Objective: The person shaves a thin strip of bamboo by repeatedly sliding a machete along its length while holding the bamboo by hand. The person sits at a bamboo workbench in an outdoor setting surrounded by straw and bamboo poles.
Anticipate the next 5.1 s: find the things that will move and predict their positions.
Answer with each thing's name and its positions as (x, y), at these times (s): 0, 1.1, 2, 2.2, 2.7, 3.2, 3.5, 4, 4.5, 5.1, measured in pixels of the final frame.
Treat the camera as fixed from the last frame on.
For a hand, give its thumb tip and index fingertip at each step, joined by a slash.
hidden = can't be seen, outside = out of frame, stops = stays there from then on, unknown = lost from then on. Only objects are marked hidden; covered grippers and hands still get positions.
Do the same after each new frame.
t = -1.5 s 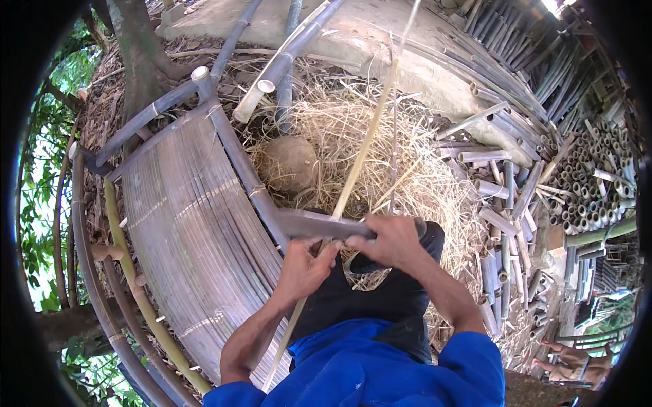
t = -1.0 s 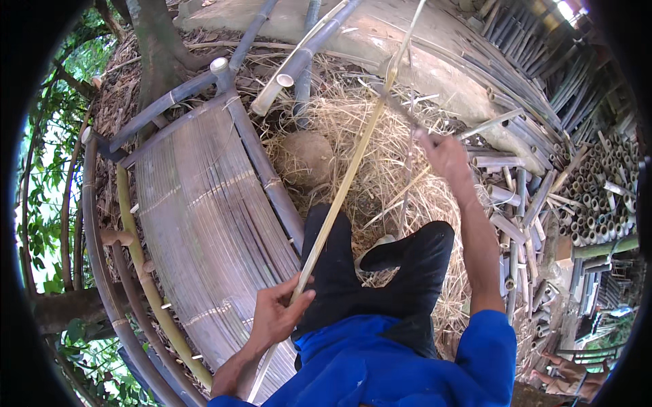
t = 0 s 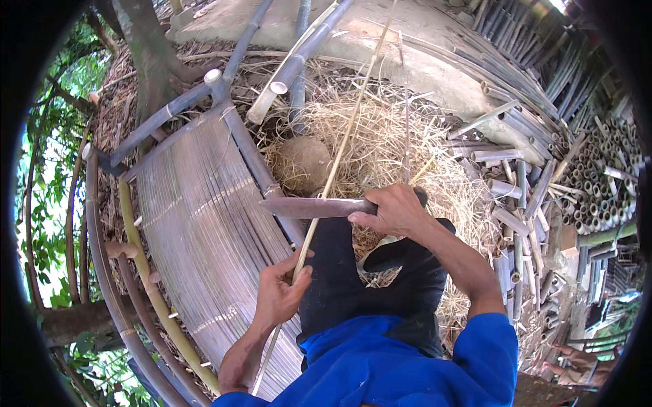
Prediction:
machete with black handle: (334, 208) (414, 144) (332, 204) (345, 169) (403, 117) (328, 194) (338, 186) (341, 194) (427, 117) (329, 216)
thin bamboo strip: (326, 193) (364, 213) (317, 208) (326, 208) (335, 228) (321, 217) (327, 215) (329, 216) (354, 238) (328, 225)
left hand: (310, 269)/(313, 257) (360, 233)/(362, 232) (307, 260)/(308, 255) (306, 279)/(308, 274) (286, 339)/(286, 329) (319, 250)/(321, 236) (326, 247)/(325, 237) (319, 264)/(323, 256) (306, 345)/(305, 341) (329, 257)/(332, 252)
right hand: (353, 215)/(377, 206) (394, 152)/(394, 171) (340, 217)/(361, 219) (356, 187)/(375, 196) (411, 128)/(420, 141) (346, 213)/(361, 215) (355, 208)/(373, 210) (353, 210)/(372, 211) (430, 126)/(441, 142) (341, 235)/(362, 230)

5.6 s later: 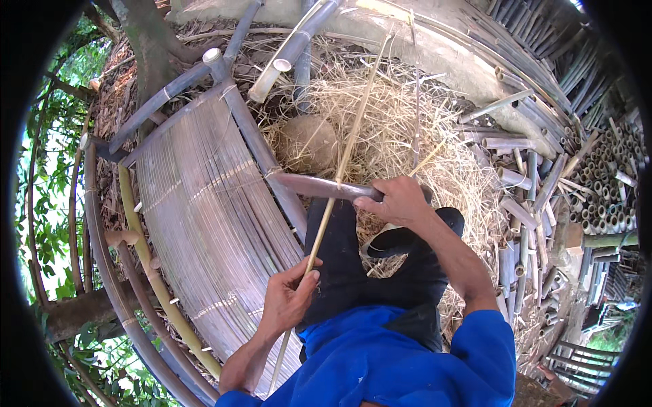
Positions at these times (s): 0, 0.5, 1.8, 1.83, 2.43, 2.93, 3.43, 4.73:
machete with black handle: (341, 190) (373, 140) (379, 132) (386, 120) (435, 106) (405, 102) (352, 174) (288, 189)
thin bamboo strip: (329, 209) (328, 209) (340, 203) (340, 208) (289, 265) (245, 286) (269, 184) (279, 205)
left hand: (318, 273)/(322, 266) (305, 294)/(309, 285) (307, 293)/(315, 292) (305, 302)/(312, 300) (246, 322)/(244, 315) (261, 288)/(251, 262) (156, 276)/(188, 230) (242, 250)/(249, 260)
right hand: (356, 205)/(382, 199) (383, 153)/(402, 161) (394, 146)/(409, 161) (402, 137)/(414, 157) (428, 110)/(414, 123) (384, 125)/(387, 128) (351, 187)/(348, 176) (326, 181)/(332, 171)

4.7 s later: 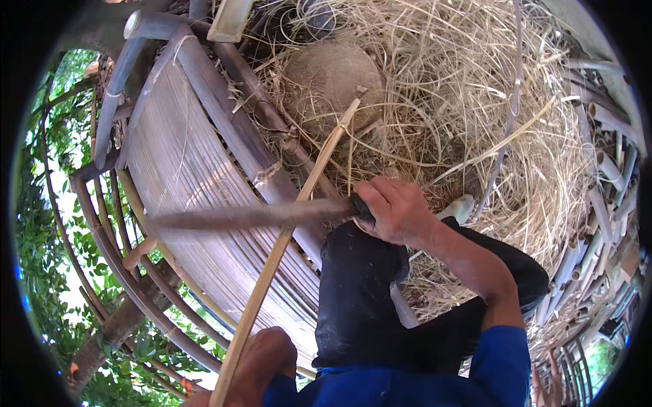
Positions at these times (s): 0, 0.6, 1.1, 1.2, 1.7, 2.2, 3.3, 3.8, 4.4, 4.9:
machete with black handle: (290, 214) (379, 120) (302, 173) (359, 145) (317, 158) (362, 131) (351, 166) (342, 118) (295, 172) (374, 126)
thin bamboo strip: (270, 267) (276, 246) (268, 256) (268, 256) (253, 241) (254, 235) (262, 253) (258, 251) (264, 249) (254, 246)
right hand: (360, 187)/(371, 168) (389, 142)/(399, 134) (362, 189)/(366, 174) (374, 164)/(379, 154) (362, 176)/(370, 165) (369, 154)/(374, 145) (361, 181)/(372, 165) (377, 145)/(388, 138) (358, 180)/(370, 165) (385, 147)/(396, 139)

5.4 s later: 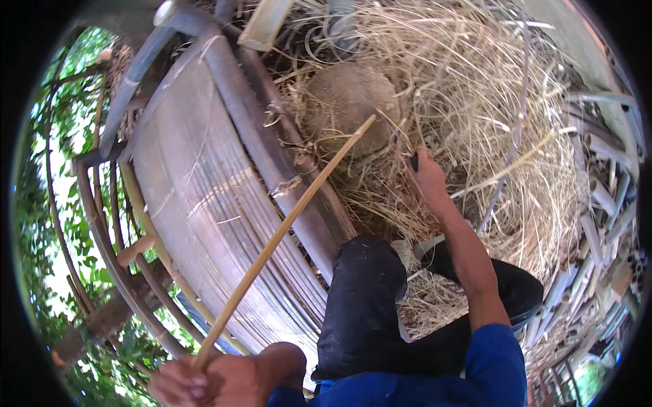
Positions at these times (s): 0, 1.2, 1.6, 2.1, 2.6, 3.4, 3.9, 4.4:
machete with black handle: (403, 144) (389, 154) stops
thin bamboo strip: (265, 254) (234, 372) (248, 362) (245, 361) (214, 294) (165, 270) (171, 222) (171, 220)
left hand: outside/(156, 406) (234, 385)/(233, 381) (260, 369)/(270, 372) (263, 365)/(274, 371) (267, 357)/(270, 362) (180, 267)/(163, 265) (154, 200)/(139, 193) (152, 201)/(143, 191)
right hand: (406, 163)/(416, 153) (167, 380)/(129, 323) (181, 327)/(184, 323) (187, 332)/(191, 326) (222, 339)/(228, 332) (239, 241)/(234, 220) (238, 245)/(233, 225) (236, 243)/(230, 225)

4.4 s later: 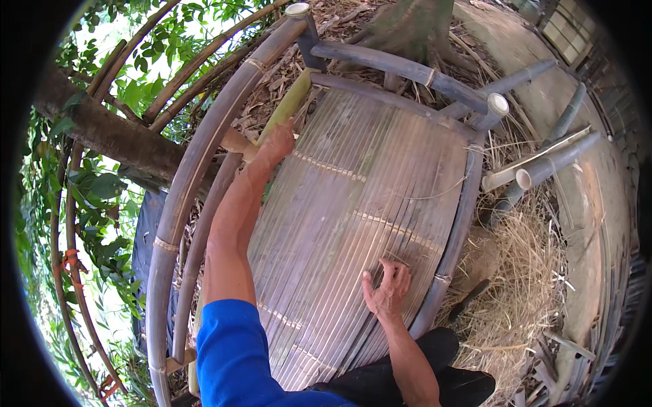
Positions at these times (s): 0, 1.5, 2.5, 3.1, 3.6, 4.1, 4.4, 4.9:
machete with black handle: (468, 299) (468, 299) (468, 299) (468, 299) (461, 307) (458, 307) (459, 303) (520, 329)
thin bamboo strip: hidden (542, 318) (547, 304) (544, 226) (509, 244) (449, 154) (429, 134) (563, 350)
left hand: (285, 135)/(288, 117) (310, 250)/(307, 244) (488, 291)/(490, 286) (626, 195)/(599, 158) (506, 46)/(520, 88) (89, 33)/(133, 30) unknown
right hand: (367, 273)/(381, 260) (498, 316)/(499, 316) (494, 348)/(490, 351) (513, 353)/(515, 355) (442, 317)/(458, 311) (446, 317)/(457, 312) (443, 303)/(458, 295) (490, 341)/(508, 333)

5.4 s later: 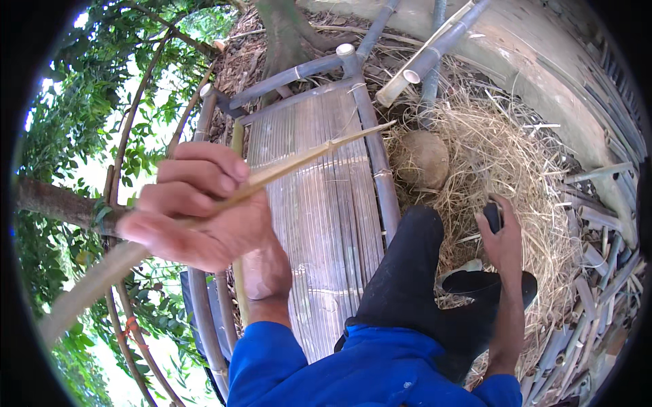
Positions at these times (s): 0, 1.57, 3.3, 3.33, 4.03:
machete with black handle: (487, 203) (415, 156) (459, 235) (460, 230) (457, 220)
thin bamboo strip: (250, 183) (404, 111) (472, 213) (472, 210) (434, 165)
left hand: (122, 236)/(190, 206) (238, 284)/(286, 250) (279, 320)/(340, 280) (284, 321)/(346, 279) (273, 174)/(341, 175)
right hand: (481, 218)/(491, 197) (412, 169)/(420, 162) (456, 253)/(466, 245) (456, 251)/(466, 244) (455, 240)/(465, 234)

